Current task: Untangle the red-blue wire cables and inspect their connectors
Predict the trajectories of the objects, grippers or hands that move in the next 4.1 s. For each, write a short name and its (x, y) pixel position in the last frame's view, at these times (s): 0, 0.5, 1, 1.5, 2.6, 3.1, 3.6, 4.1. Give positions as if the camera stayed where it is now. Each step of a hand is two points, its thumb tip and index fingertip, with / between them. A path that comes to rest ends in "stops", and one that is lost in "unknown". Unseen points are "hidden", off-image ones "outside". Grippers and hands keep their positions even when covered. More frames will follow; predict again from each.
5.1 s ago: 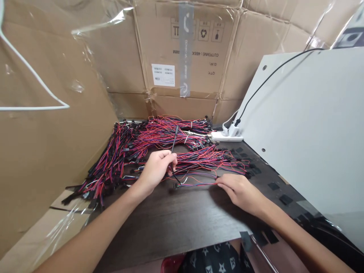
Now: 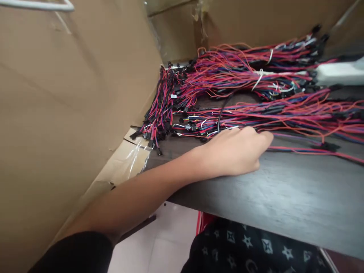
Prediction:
red-blue wire cable with connectors: (284, 149) (271, 146) (290, 138) (299, 143) (301, 145) (297, 142) (295, 143) (292, 148)
left hand: (254, 148)/(262, 149) (252, 153)/(261, 150) (266, 134)/(258, 144) (271, 136)/(260, 145) (270, 139)/(263, 152) (280, 137)/(270, 149) (280, 140)/(277, 152) (277, 145)/(279, 156)

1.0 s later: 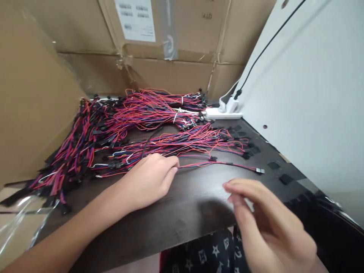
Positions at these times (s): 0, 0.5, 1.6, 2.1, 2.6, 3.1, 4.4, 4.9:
red-blue wire cable with connectors: (192, 165) (200, 166) (199, 168) (198, 166) (194, 169) (194, 173) (205, 170) (194, 164)
small gray-black tape piece: hidden hidden hidden hidden hidden hidden (269, 227) (229, 175)
left hand: (177, 166)/(177, 174) (180, 167)/(179, 173) (180, 170)/(179, 180) (183, 168)/(181, 177) (184, 169)/(186, 178) (184, 173)/(189, 180) (182, 171)/(188, 176) (179, 166)/(184, 172)
right hand: (235, 212)/(221, 207) (238, 163)/(236, 167) (245, 168)/(239, 174) (241, 162)/(244, 169) (208, 174)/(202, 172) (200, 170)/(199, 178) (295, 217)/(281, 212) (227, 172)/(228, 177)

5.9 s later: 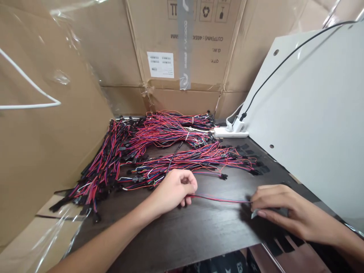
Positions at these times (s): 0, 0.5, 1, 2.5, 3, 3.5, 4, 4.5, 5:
red-blue wire cable with connectors: (209, 199) (220, 211) (222, 215) (216, 195) (210, 187) (208, 188) (201, 189) (202, 188) (208, 187)
small gray-black tape piece: (254, 214) (259, 219) (259, 218) (256, 197) (248, 191) (221, 190) (198, 183) (198, 182) hidden
left hand: (197, 189)/(195, 190) (209, 197)/(212, 197) (211, 209)/(209, 216) (199, 197)/(199, 204) (192, 188)/(191, 195) (193, 192)/(193, 198) (192, 190)/(194, 193) (190, 187)/(191, 193) (189, 186)/(191, 190)
right hand: (259, 212)/(253, 216) (267, 220)/(257, 223) (267, 218)/(257, 222) (260, 196)/(255, 201) (248, 188)/(247, 195) (225, 187)/(217, 188) (197, 179)/(196, 188) (198, 179)/(200, 186) (195, 181)/(196, 187)

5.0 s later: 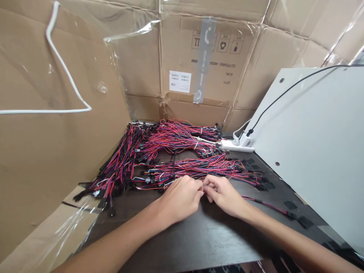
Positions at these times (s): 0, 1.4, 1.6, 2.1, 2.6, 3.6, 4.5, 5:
right hand: (203, 187)/(204, 194) (204, 187)/(204, 192) (203, 187)/(204, 192) (202, 188)/(207, 197) (201, 192)/(206, 199) (201, 187)/(209, 197) (205, 188)/(212, 196) (204, 187)/(213, 197)

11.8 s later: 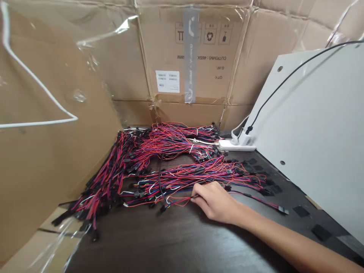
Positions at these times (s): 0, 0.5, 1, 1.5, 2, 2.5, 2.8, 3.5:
red-blue wire cable with connectors: (213, 194) (211, 195) (207, 195) (180, 194) stops
small gray-black tape piece: hidden hidden hidden (143, 158) (152, 166) (150, 164) (149, 162) (151, 172)
right hand: (192, 199)/(192, 201) (194, 197)/(195, 200) (191, 200)/(193, 200) (150, 165)/(152, 163) (155, 170)/(157, 168) (154, 169)/(155, 169) (154, 167)/(153, 166) (159, 170)/(153, 174)

